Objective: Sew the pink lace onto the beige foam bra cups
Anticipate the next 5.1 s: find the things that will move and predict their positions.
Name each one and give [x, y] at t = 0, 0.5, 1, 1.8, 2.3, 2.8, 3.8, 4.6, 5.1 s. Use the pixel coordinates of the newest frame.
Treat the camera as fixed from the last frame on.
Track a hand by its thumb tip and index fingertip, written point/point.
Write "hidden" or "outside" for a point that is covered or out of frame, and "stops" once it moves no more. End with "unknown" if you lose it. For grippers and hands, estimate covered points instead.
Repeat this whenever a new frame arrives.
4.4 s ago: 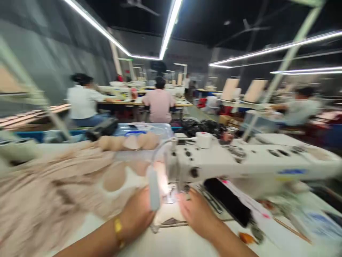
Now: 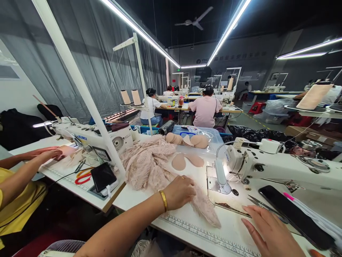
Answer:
pink lace piece: [202, 204] [202, 203] [197, 214] [197, 210] [198, 209] [197, 209] [205, 191] [198, 179] [198, 178]
beige teardrop cup piece: [195, 160] [195, 160] [195, 160] [195, 160] [195, 160] [186, 155] [196, 175] [212, 187] [213, 187]
left hand: [190, 198]/[194, 196] [195, 209]/[191, 213] [193, 194]/[192, 190] [195, 171]/[196, 167] [191, 158]/[190, 154] [192, 145]/[192, 147] [206, 203]/[201, 199] [215, 196]/[210, 195] [216, 198]/[213, 195]
right hand: [246, 222]/[244, 210] [230, 221]/[225, 222] [203, 198]/[201, 195] [209, 189]/[210, 200] [208, 187]/[209, 198] [212, 184]/[210, 195] [222, 200]/[211, 199] [232, 198]/[219, 194] [231, 198]/[221, 197]

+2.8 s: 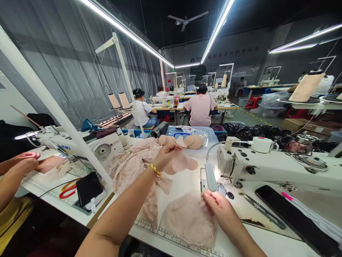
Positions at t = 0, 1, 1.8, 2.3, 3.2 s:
pink lace piece: [189, 220] [198, 199] [191, 185] [191, 183] [194, 175]
beige teardrop cup piece: [176, 160] [187, 181] [205, 191] [207, 191] [208, 184]
left hand: [181, 149]/[183, 151] [198, 212]/[193, 209] [209, 203]/[204, 202] [211, 205]/[207, 201] [211, 194]/[209, 194]
right hand: [204, 191]/[203, 202] [215, 208]/[204, 207] [227, 205]/[213, 201] [226, 204]/[216, 204] [228, 203]/[220, 203]

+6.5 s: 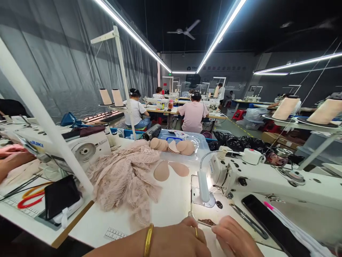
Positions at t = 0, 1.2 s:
pink lace piece: [208, 241] [218, 231]
beige teardrop cup piece: [214, 243] [217, 223]
left hand: [209, 256]/outside [213, 245]/[214, 239]

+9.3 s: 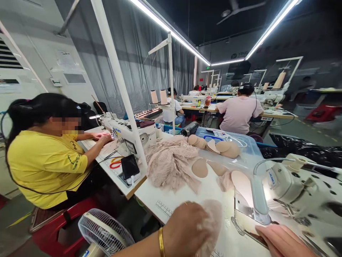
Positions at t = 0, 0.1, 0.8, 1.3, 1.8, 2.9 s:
pink lace piece: [210, 225] [210, 234] [234, 245] [237, 242] [229, 237] [236, 205]
beige teardrop cup piece: [200, 168] [200, 168] [200, 168] [200, 168] [202, 166] [227, 195]
left hand: [212, 238]/[209, 220] [212, 219]/[205, 199] [240, 225]/[227, 214] [239, 223]/[222, 214] [210, 169]/[207, 167] [228, 206]/[225, 206]

